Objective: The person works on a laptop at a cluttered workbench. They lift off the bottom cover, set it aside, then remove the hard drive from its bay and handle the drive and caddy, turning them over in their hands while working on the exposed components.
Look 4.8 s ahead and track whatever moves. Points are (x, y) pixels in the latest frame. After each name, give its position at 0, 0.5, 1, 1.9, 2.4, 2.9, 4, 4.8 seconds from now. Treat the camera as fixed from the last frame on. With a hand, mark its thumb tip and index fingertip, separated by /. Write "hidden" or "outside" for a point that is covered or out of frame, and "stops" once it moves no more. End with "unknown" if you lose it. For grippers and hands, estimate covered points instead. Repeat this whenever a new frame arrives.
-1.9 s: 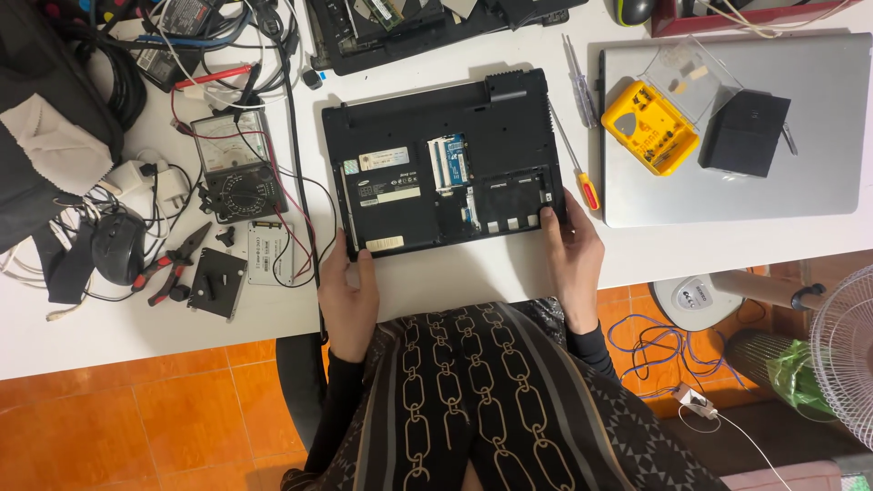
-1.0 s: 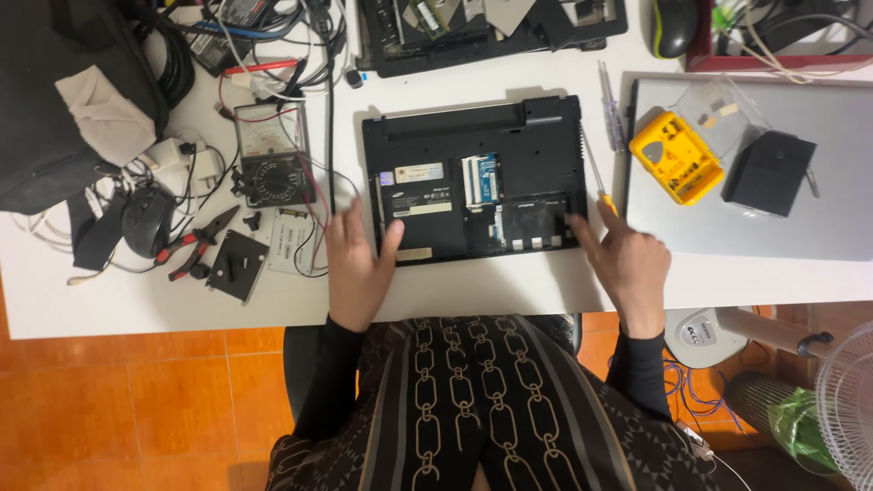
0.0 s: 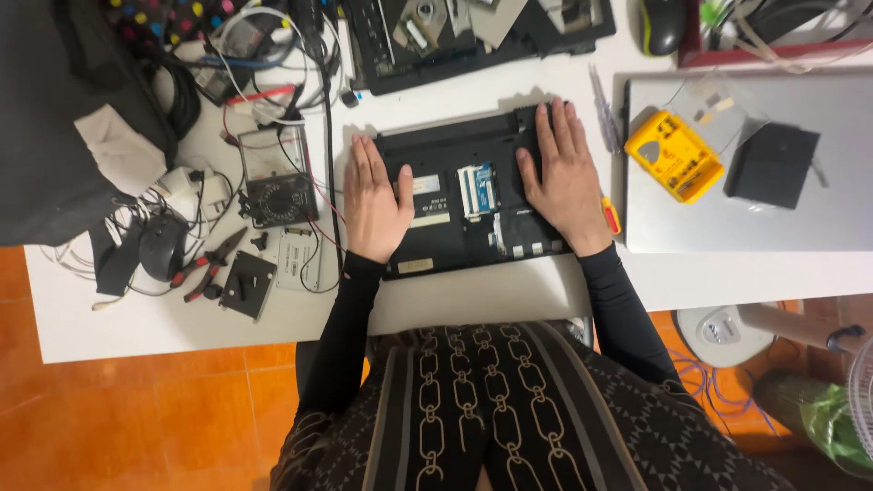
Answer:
red and yellow handled screwdriver: (607, 207) (607, 207) (607, 207) (607, 207) hidden hidden hidden (632, 217)
left hand: (404, 170)/(363, 139) (451, 153)/(437, 166) (453, 146)/(446, 151) (426, 137)/(445, 136) (339, 130)/(372, 104) (342, 123)/(376, 97) (346, 115)/(378, 96) (356, 117)/(386, 97)
right hand: (522, 153)/(543, 106) (493, 166)/(499, 138) (499, 164)/(505, 133) (507, 159)/(511, 124) (564, 133)/(564, 109) (551, 146)/(549, 123) (577, 134)/(584, 105) (639, 238)/(654, 234)

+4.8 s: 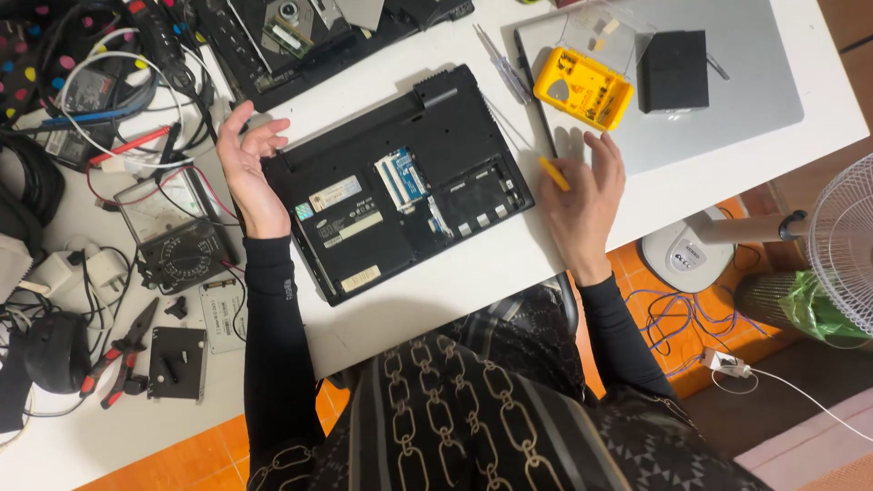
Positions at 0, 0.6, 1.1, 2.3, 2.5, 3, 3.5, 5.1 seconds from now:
red and yellow handled screwdriver: (537, 158) (599, 160) (688, 123) (604, 117) (585, 115) (517, 144) (489, 125) (482, 139)
left hand: (220, 133)/(253, 105) (221, 132)/(251, 104) (207, 148)/(248, 107) (372, 236)/(325, 196) (373, 232)/(321, 192) (285, 311)/(257, 292) (151, 354)/(99, 347) (129, 370)/(108, 366)
right hand: (549, 176)/(559, 167) (625, 167)/(628, 159) (711, 118)/(701, 111) (695, 35)/(661, 25) (599, 110)/(620, 110) (532, 158)/(542, 168) (528, 162)/(521, 165) unknown

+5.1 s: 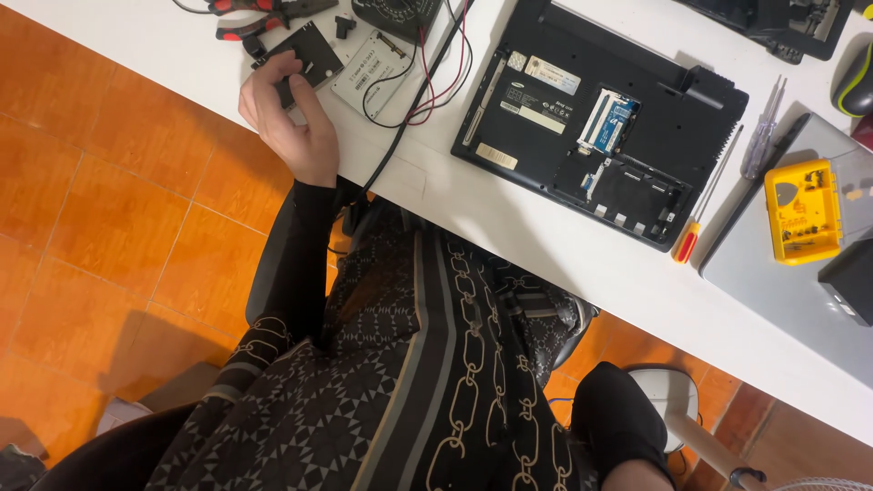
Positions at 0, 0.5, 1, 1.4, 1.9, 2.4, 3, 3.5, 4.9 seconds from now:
white 2.5-inch drive: (372, 74) (372, 74) (372, 74) (388, 74) (389, 73) (360, 42) outside outside outside
black metal drive caddy: (303, 61) (303, 61) (303, 61) (303, 61) (303, 61) (303, 61) (303, 61) (297, 90) (334, 99)
left hand: (296, 79)/(293, 59) (301, 76)/(302, 61) (382, 105)/(353, 64) (397, 104)/(363, 47) (414, 96)/(384, 41) (331, 38)/outside outside outside outside

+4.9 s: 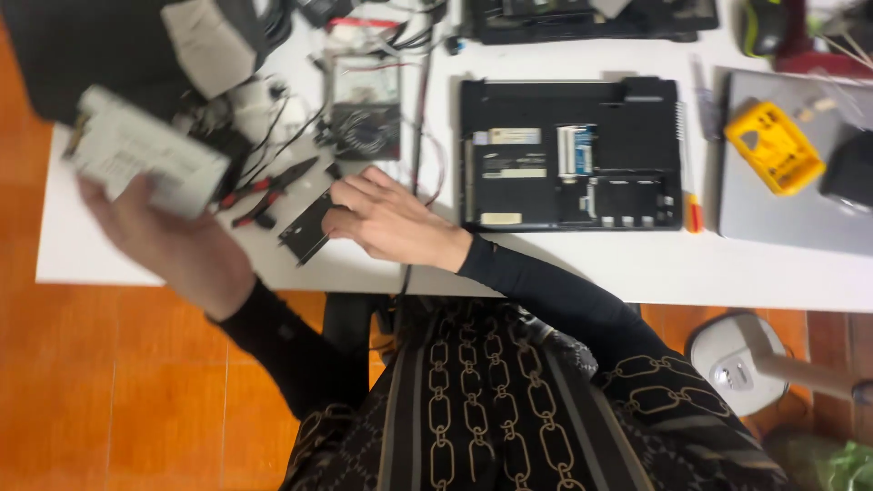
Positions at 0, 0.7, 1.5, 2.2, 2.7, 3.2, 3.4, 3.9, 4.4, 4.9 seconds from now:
white 2.5-inch drive: (147, 153) (464, 97) (519, 90) (518, 98) (517, 97) (516, 97) (516, 99) (515, 102) (506, 96) (520, 107)
black metal drive caddy: (314, 226) (650, 116) (658, 99) (659, 97) (654, 93) (655, 95) (654, 93) (650, 106) (642, 112) (610, 92)
small black drive connector: hidden hidden hidden (670, 103) (613, 166) (590, 171) (590, 175) (590, 175) (590, 175) hidden
left hand: (139, 192)/(84, 155) (450, 105)/(453, 72) (505, 92)/(502, 59) (502, 95)/(506, 66) (502, 95)/(505, 66) (504, 95)/(506, 64) (502, 98)/(504, 67) (502, 99)/(500, 63) (494, 98)/(489, 60) (499, 89)/(511, 87)
right hand: (350, 231)/(335, 231) (664, 143)/(664, 133) (675, 94)/(671, 74) (677, 110)/(679, 94) (619, 168)/(617, 149) (607, 182)/(608, 152) (611, 182)/(615, 148) (647, 141)/(683, 94) (658, 152)/(654, 138) (640, 145)/(618, 123)

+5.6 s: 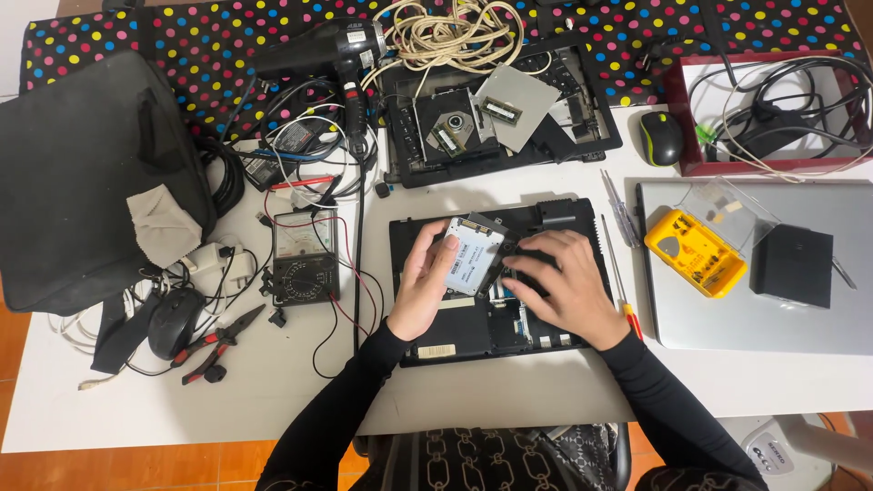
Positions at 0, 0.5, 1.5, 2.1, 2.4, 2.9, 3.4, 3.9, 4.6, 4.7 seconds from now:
white 2.5-inch drive: (469, 256) (479, 265) (482, 265) (485, 267) (488, 268) (489, 267) (494, 263) (495, 264) (512, 252) (511, 254)
black metal drive caddy: (488, 245) (492, 265) (494, 271) (490, 271) (493, 272) (494, 273) (478, 273) (478, 283) (484, 297) (483, 299)
left hand: (452, 243)/(461, 228) (462, 249)/(471, 231) (455, 243)/(501, 241) (460, 249)/(503, 248) (465, 253)/(501, 247) (464, 254)/(499, 249) (475, 261)/(503, 258) (475, 261)/(502, 257) (465, 253)/(515, 261) (464, 255)/(516, 263)
right hand: (506, 284)/(512, 261) (474, 320)/(508, 223) (484, 311)/(510, 229) (485, 313)/(511, 225) (482, 311)/(509, 229) (488, 309)/(512, 229) (487, 308)/(516, 225) (511, 262)/(515, 239) (540, 245)/(538, 239) (539, 247)/(538, 240)

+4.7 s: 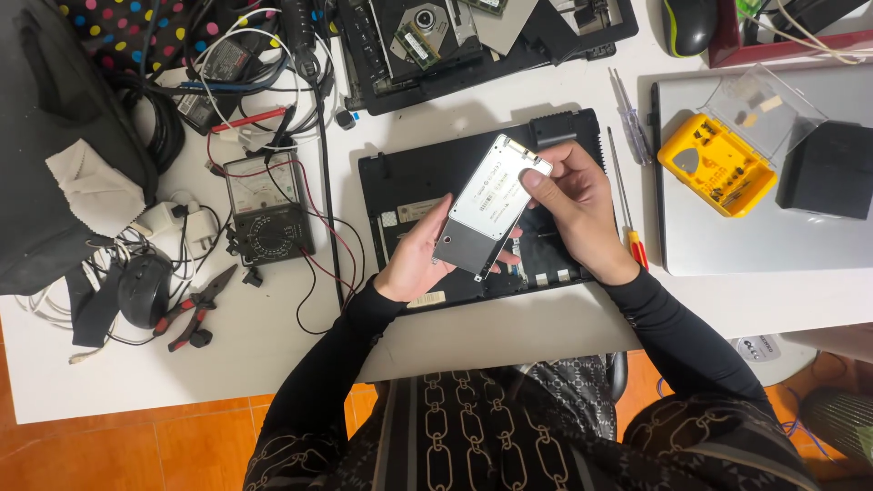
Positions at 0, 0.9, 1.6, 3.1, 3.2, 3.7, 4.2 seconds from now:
white 2.5-inch drive: (499, 187) (548, 153) (484, 185) (484, 193) (483, 194) (487, 202) (489, 209)
black metal drive caddy: (469, 241) (474, 224) (431, 205) (472, 198) (472, 199) (483, 205) (486, 212)
left hand: (443, 193)/(506, 197) (446, 219)/(480, 170) (478, 236)/(418, 177) (455, 212)/(444, 165) (457, 213)/(448, 169) (463, 223)/(461, 177) (464, 229)/(483, 183)
right hand: (532, 176)/(531, 168) (584, 148)/(573, 139) (515, 196)/(507, 165) (511, 193)/(509, 185) (512, 195)/(509, 185) (515, 199)/(520, 184) (522, 196)/(515, 181)

